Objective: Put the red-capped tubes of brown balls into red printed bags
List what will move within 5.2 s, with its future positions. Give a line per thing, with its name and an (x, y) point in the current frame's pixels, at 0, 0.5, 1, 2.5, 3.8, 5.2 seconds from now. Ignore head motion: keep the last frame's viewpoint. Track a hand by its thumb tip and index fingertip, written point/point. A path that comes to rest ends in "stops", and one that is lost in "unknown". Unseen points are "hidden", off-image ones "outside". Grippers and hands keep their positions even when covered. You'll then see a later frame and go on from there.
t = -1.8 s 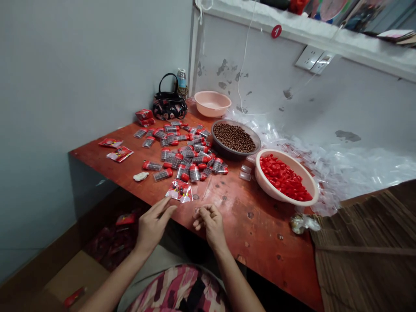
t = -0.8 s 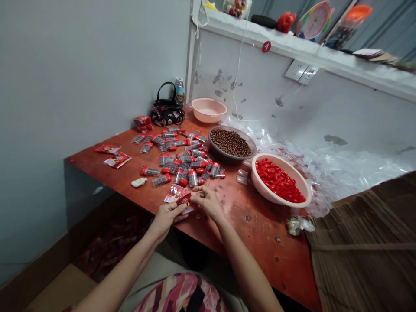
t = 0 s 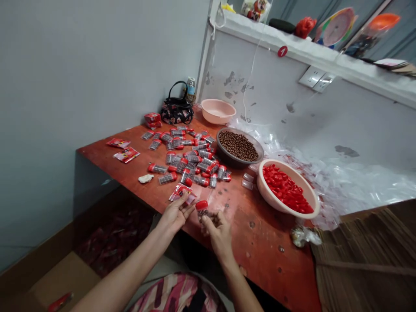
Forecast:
red printed bag: (188, 198) (202, 199) (205, 197) hidden hidden hidden
red printed bag: hidden (184, 194) (184, 194) (184, 192) (193, 201) (193, 199)
red-capped tube of brown balls: (221, 172) (221, 172) (221, 172) (221, 172) (223, 170) (219, 201)
left hand: (187, 196)/(187, 195) (202, 198)/(202, 200) (207, 202)/(207, 207) (184, 201)/(186, 192) (196, 204)/(194, 205) (195, 199)/(196, 199)
right hand: (207, 216)/(207, 216) (209, 216)/(208, 216) (210, 215)/(208, 215) (199, 212)/(198, 215) (219, 173)/(223, 170) (218, 204)/(216, 201)

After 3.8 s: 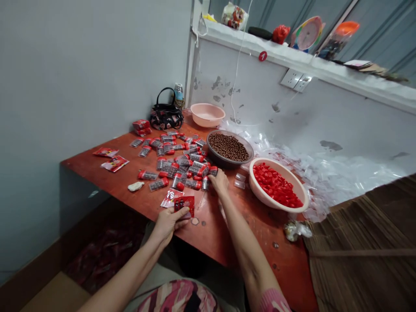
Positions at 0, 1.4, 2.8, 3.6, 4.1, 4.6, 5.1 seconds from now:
red printed bag: (185, 205) (184, 204) (197, 200) (198, 200) (195, 204) hidden hidden
red printed bag: hidden hidden (210, 205) (210, 205) (210, 205) (208, 205) (200, 204)
red-capped tube of brown balls: (213, 172) (210, 203) (201, 219) (201, 218) (197, 216) hidden hidden
left hand: (188, 208)/(186, 209) (186, 203)/(187, 204) (201, 209)/(200, 213) (204, 211)/(203, 215) (199, 211)/(199, 217) (152, 220)/(157, 213) (200, 209)/(201, 211)
right hand: (210, 175)/(214, 171) (209, 206)/(208, 203) (199, 222)/(198, 225) (199, 220)/(199, 225) (203, 219)/(203, 218) (211, 204)/(210, 200) (206, 205)/(204, 205)

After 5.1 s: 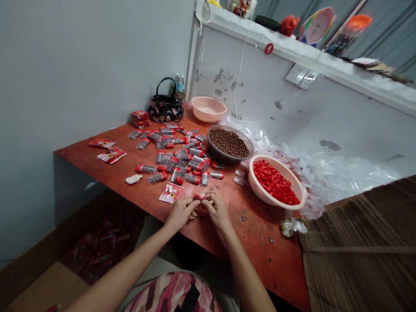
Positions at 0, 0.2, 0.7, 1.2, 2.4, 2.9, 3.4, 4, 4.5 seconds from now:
red printed bag: (199, 198) (194, 201) (179, 200) (194, 198) (197, 193) (204, 208) (196, 194) (198, 198) (198, 199)
red-capped tube of brown balls: (205, 179) (205, 179) (208, 188) (200, 214) (202, 210) (200, 218) (195, 216) (197, 218) (198, 213)
left hand: (199, 203)/(199, 206) (194, 205)/(192, 212) (183, 196)/(183, 200) (192, 196)/(191, 197) (202, 202)/(200, 208) (205, 217)/(199, 225) (197, 202)/(199, 207) (202, 207)/(204, 211) (200, 208)/(201, 216)
right hand: (205, 200)/(203, 199) (205, 184)/(204, 185) (209, 190)/(208, 190) (202, 216)/(202, 213) (202, 212)/(203, 211) (208, 201)/(207, 201) (203, 214)/(201, 213) (201, 219)/(199, 222) (203, 216)/(205, 216)

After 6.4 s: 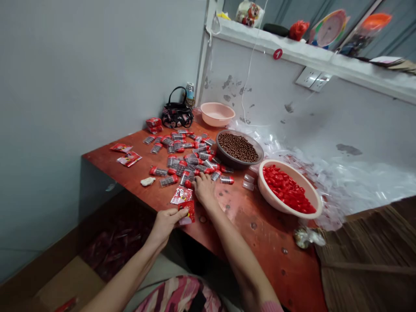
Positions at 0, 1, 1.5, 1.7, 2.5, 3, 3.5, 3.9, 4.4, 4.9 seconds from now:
red printed bag: (187, 211) (187, 201) (196, 200) (198, 198) (204, 199) (204, 200) (202, 200) (203, 205) (195, 208) hidden
red-capped tube of brown balls: (197, 181) (202, 213) (203, 216) (205, 217) (204, 215) (204, 215) (205, 214) hidden hidden hidden
left hand: (186, 211)/(181, 220) (185, 196)/(184, 194) (194, 197)/(194, 198) (199, 200)/(198, 199) (206, 205)/(204, 210) (205, 208)/(207, 215) (205, 211)/(205, 217) (204, 213)/(204, 223) (198, 216)/(199, 221) (175, 205)/(174, 194)
right hand: (195, 182)/(195, 178) (203, 220)/(203, 218) (201, 222)/(203, 220) (203, 220)/(204, 219) (205, 217)/(206, 219) (205, 220)/(205, 222) (205, 218)/(205, 218) (204, 219)/(206, 223) (200, 219)/(200, 219) (200, 216)/(198, 220)

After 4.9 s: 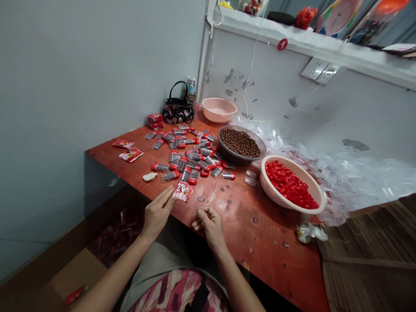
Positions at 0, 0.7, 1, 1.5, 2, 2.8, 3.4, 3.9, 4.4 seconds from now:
red printed bag: (183, 192) (186, 193) (199, 198) (199, 206) (193, 199) (208, 193) (211, 192) (212, 192) (222, 210)
red-capped tube of brown balls: (228, 175) (228, 175) (228, 175) (230, 175) (228, 177) (212, 210) (214, 211) (214, 211) (217, 219)
left hand: (176, 199)/(175, 189) (185, 193)/(189, 190) (195, 204)/(200, 197) (198, 205)/(197, 209) (194, 195)/(193, 198) (205, 190)/(205, 194) (214, 198)/(213, 202) (215, 199)/(214, 204) (225, 218)/(220, 223)
right hand: (201, 210)/(199, 213) (197, 204)/(194, 204) (201, 199)/(205, 190) (218, 175)/(221, 175) (229, 180)/(229, 174) (215, 216)/(216, 213) (214, 215)/(215, 213) (214, 214)/(213, 215) (224, 195)/(223, 200)

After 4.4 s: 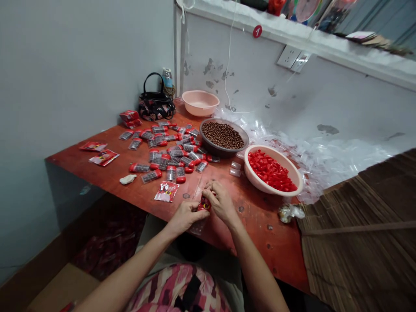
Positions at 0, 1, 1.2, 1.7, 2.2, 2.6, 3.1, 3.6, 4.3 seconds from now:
red printed bag: (203, 205) (199, 192) (199, 195) hidden hidden hidden hidden hidden hidden
red printed bag: (166, 192) (166, 192) (166, 192) (166, 192) (168, 188) (170, 188) (169, 189) (177, 197) (172, 193)
red-capped tube of brown balls: (213, 159) (213, 159) (213, 159) (213, 159) (213, 159) (213, 159) (213, 159) (213, 159) (208, 177)
left hand: (208, 212)/(204, 218) (201, 201)/(205, 205) (202, 206)/(204, 208) (140, 213)/(149, 202) (170, 193)/(173, 187) (171, 196)/(175, 188) (169, 195)/(173, 190) (180, 201)/(179, 204) (172, 187)/(172, 188)
right hand: (206, 189)/(205, 194) (203, 210)/(203, 210) (202, 209)/(208, 207) (193, 205)/(194, 206) (188, 203)/(188, 206) (182, 191)/(185, 184) (181, 191)/(183, 185) (188, 189)/(185, 183) (208, 181)/(206, 181)

